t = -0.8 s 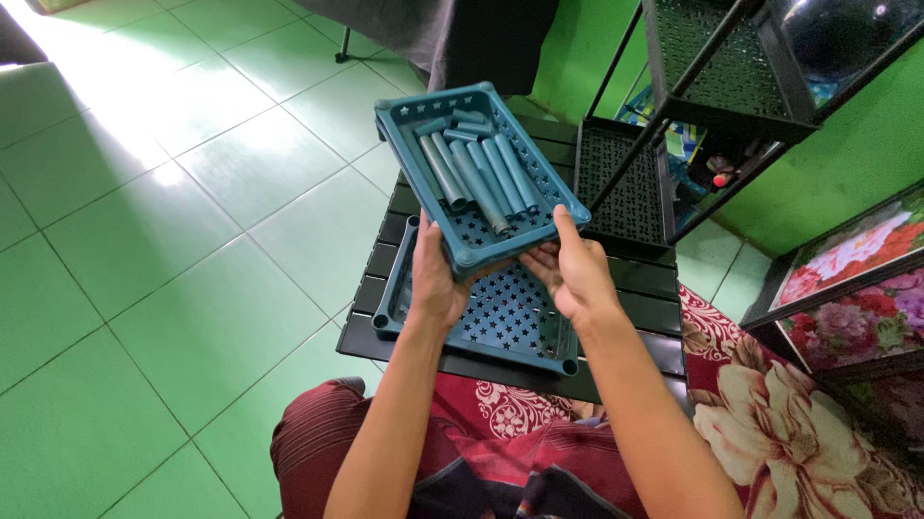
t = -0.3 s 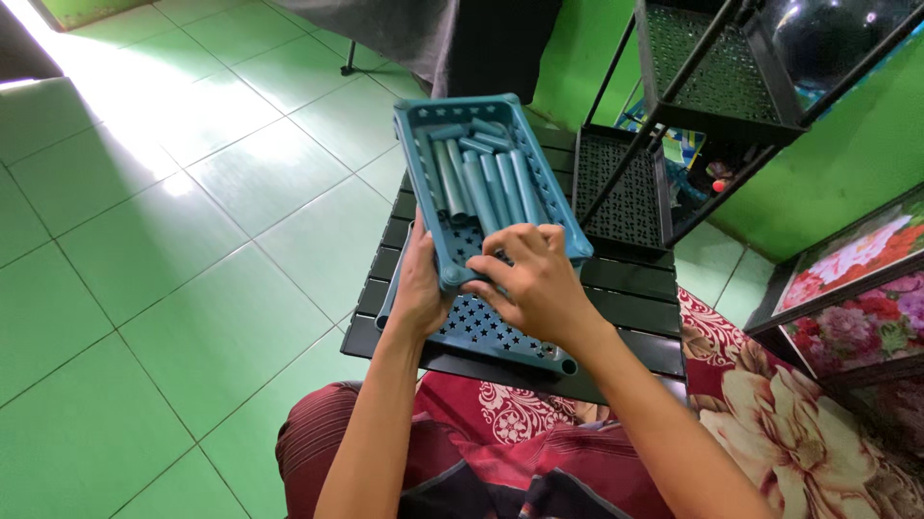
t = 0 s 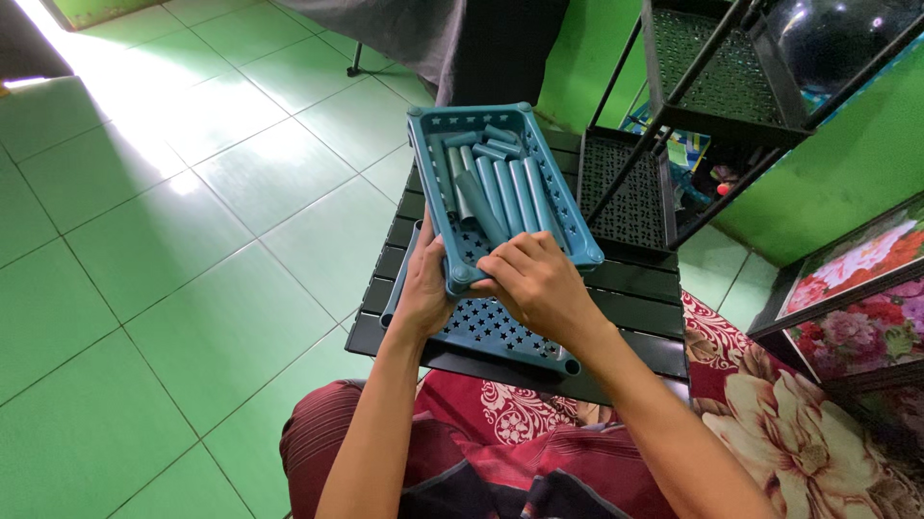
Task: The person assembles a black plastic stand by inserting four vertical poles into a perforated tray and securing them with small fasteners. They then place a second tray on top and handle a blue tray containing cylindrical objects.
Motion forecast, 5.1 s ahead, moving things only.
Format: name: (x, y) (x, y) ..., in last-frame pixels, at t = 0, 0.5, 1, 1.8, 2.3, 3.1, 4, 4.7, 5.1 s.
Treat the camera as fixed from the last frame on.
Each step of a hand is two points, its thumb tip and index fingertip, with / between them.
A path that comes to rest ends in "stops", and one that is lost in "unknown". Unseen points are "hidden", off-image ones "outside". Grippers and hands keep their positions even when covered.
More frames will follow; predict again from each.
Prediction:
blue plastic tray with tubes: (500, 196) (491, 192) (496, 204) (501, 206) (514, 204) (504, 202) (464, 187) (454, 185) (461, 192)
left hand: (444, 233)/(440, 194) (428, 233)/(433, 198) (432, 238)/(434, 200) (443, 270)/(427, 201) (448, 249)/(435, 199) (451, 243)/(434, 200) (463, 247)/(419, 224) (455, 240)/(411, 216) (495, 257)/(464, 220)
right hand: (479, 287)/(482, 264) (563, 251)/(589, 233) (565, 264)/(572, 257) (591, 262)/(584, 261) (598, 262)/(592, 263) (603, 267)/(599, 254) (411, 228)/(416, 207) (411, 233)/(419, 203) (391, 220)/(394, 197)

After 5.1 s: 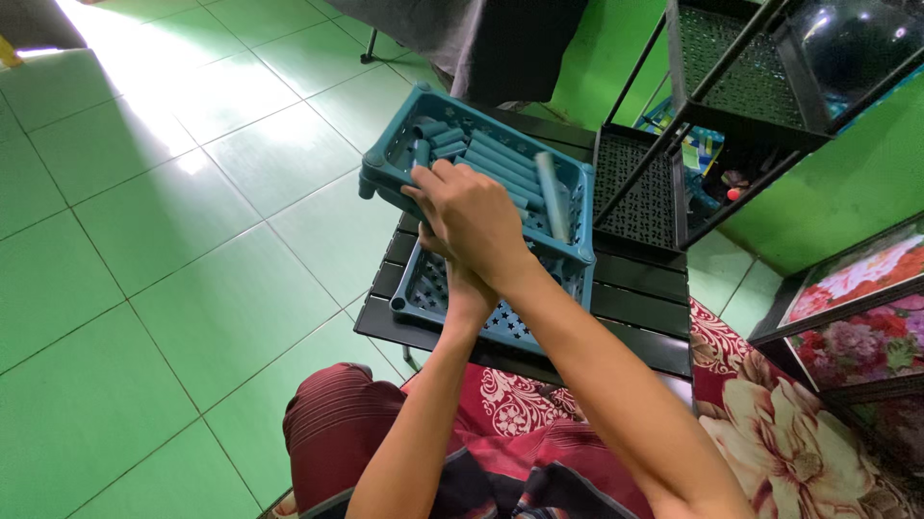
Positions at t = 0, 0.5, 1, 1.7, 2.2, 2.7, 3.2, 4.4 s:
blue plastic tray with tubes: (484, 179) (484, 186) (513, 237) (519, 241) (474, 196) (459, 181) (458, 166) (498, 155)
left hand: (511, 248)/(482, 208) (492, 245)/(462, 213) (453, 266)/(439, 216) (466, 264)/(451, 211) (437, 239)/(419, 197) (477, 239)/(408, 215) (471, 228)/(364, 213) (405, 190)/(376, 174)
right hand: (414, 201)/(419, 178) (403, 210)/(415, 183) (543, 124)/(551, 118) (522, 114)/(553, 119) (533, 147)/(558, 124) (549, 223)/(539, 222) (553, 218)/(554, 229) (569, 198)/(570, 206)

